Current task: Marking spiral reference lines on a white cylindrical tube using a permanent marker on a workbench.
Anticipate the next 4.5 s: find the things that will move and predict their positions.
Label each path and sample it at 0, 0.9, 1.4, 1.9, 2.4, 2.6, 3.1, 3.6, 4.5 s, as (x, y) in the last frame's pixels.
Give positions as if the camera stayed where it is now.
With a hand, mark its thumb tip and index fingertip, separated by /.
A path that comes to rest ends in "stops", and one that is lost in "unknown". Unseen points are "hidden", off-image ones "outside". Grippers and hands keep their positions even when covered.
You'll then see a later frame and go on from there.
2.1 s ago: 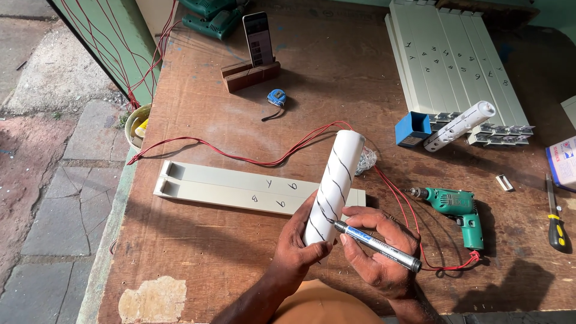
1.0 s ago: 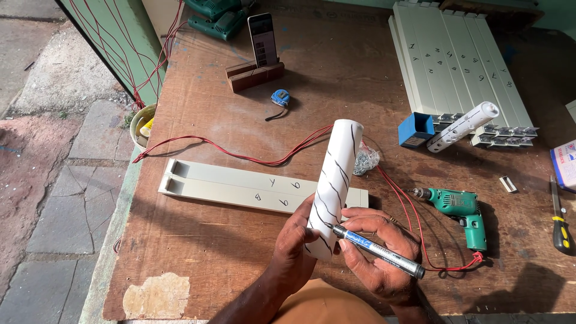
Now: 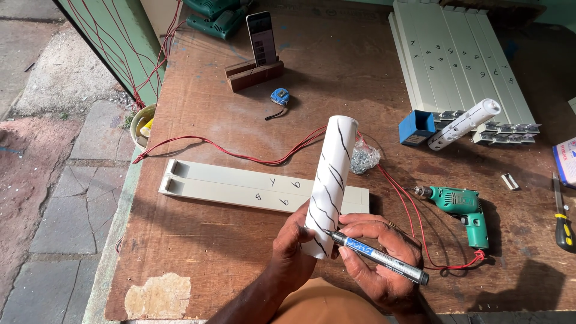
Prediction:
white tube with black spiral lines: (330, 186) (321, 185) (319, 182) (321, 185) (328, 189) (317, 194) (322, 194) (324, 207) (345, 231)
permanent marker: (379, 257) (388, 273) (392, 284) (401, 260) (407, 245) (387, 250) (402, 246) (442, 233) (410, 257)
left hand: (308, 231)/(332, 199) (300, 225)/(330, 201) (294, 224)/(328, 199) (322, 234)/(331, 194) (310, 189)/(309, 161) (293, 177)/(299, 159) (300, 179)/(301, 164) (334, 202)/(326, 171) (338, 217)/(325, 180)
right hand: (345, 248)/(350, 232) (356, 264)/(358, 247) (357, 276)/(359, 261) (373, 243)/(376, 216) (381, 228)/(351, 222) (353, 247)/(377, 215) (360, 250)/(377, 217) (418, 224)/(409, 203) (374, 240)/(378, 223)

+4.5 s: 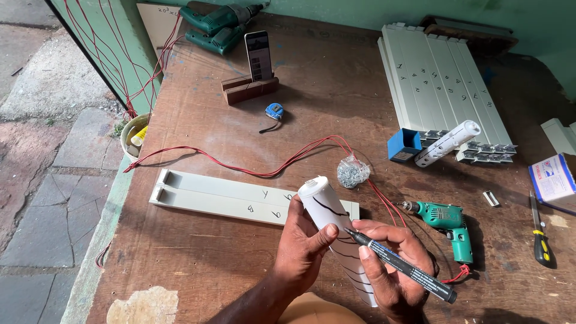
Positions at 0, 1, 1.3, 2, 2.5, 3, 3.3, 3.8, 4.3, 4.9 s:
white tube with black spiral lines: (340, 238) (318, 240) (335, 236) (333, 210) (367, 230) (350, 231) stops
permanent marker: (400, 265) (388, 277) (384, 273) (362, 257) (365, 270) (369, 219) (375, 221) (368, 246) (367, 256) (340, 260)
black marker cap: hidden hidden hidden hidden hidden hidden (368, 217) (327, 236) (326, 243) hidden
left hand: (332, 226)/(319, 190) (290, 209)/(308, 214) (291, 211)/(314, 219) (285, 220)/(273, 201) (271, 236)/(254, 222) (266, 236)/(261, 224) (267, 237)/(267, 228) (328, 245)/(329, 237) (329, 250)/(333, 235) (353, 293)/(337, 232)
right hand: (366, 249)/(370, 232) (352, 266)/(367, 235) (345, 261)/(360, 229) (330, 266)/(341, 233) (348, 278)/(349, 256) (363, 234)/(362, 207) (366, 223)/(369, 209) (342, 244)/(344, 223) (344, 255)/(345, 248) (327, 266)/(331, 246)

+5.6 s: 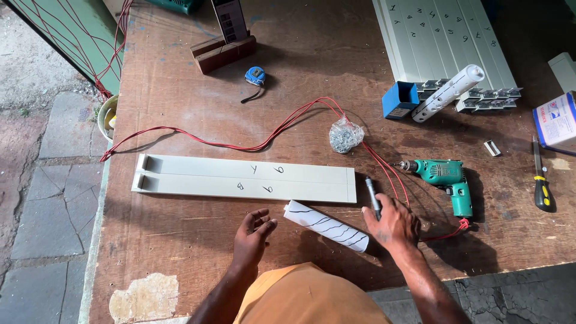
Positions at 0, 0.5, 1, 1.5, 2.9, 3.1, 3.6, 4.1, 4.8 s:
white tube with black spiral lines: (327, 226) (286, 237) (286, 244) (282, 242) (264, 255) (278, 239) (267, 244) (264, 246) (271, 240)
permanent marker: (373, 199) (415, 197) stops
left hand: (273, 220)/(266, 211) (284, 222)/(274, 205) (279, 209)/(273, 182) (268, 203)/(266, 182) (275, 206)/(268, 178) (274, 208)/(267, 177) (270, 208)/(264, 178) (265, 207)/(260, 175) (260, 202)/(254, 170)
right hand: (367, 210)/(379, 202) (324, 249)/(324, 224) (351, 236)/(338, 244) (342, 245)/(335, 243) (342, 243)/(351, 212) (354, 237)/(351, 208) (350, 241)/(358, 218) (353, 241)/(359, 222) (355, 233)/(364, 204)

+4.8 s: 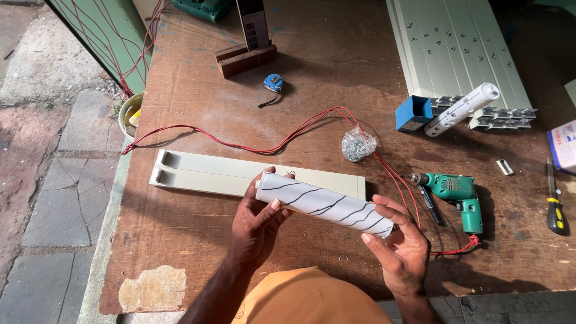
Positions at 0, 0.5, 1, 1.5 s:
right hand: (367, 237)/(377, 209) (387, 215)/(382, 197) (390, 208)/(377, 201) (372, 233)/(380, 208)

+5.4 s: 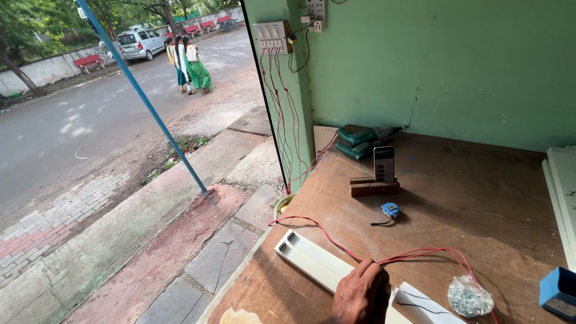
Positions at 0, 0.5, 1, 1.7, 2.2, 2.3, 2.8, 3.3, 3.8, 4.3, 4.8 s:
white tube with black spiral lines: (427, 308) (395, 293) (370, 280) (372, 284) (370, 260) (369, 251) (371, 238) (334, 193) (343, 196) (359, 231) outside

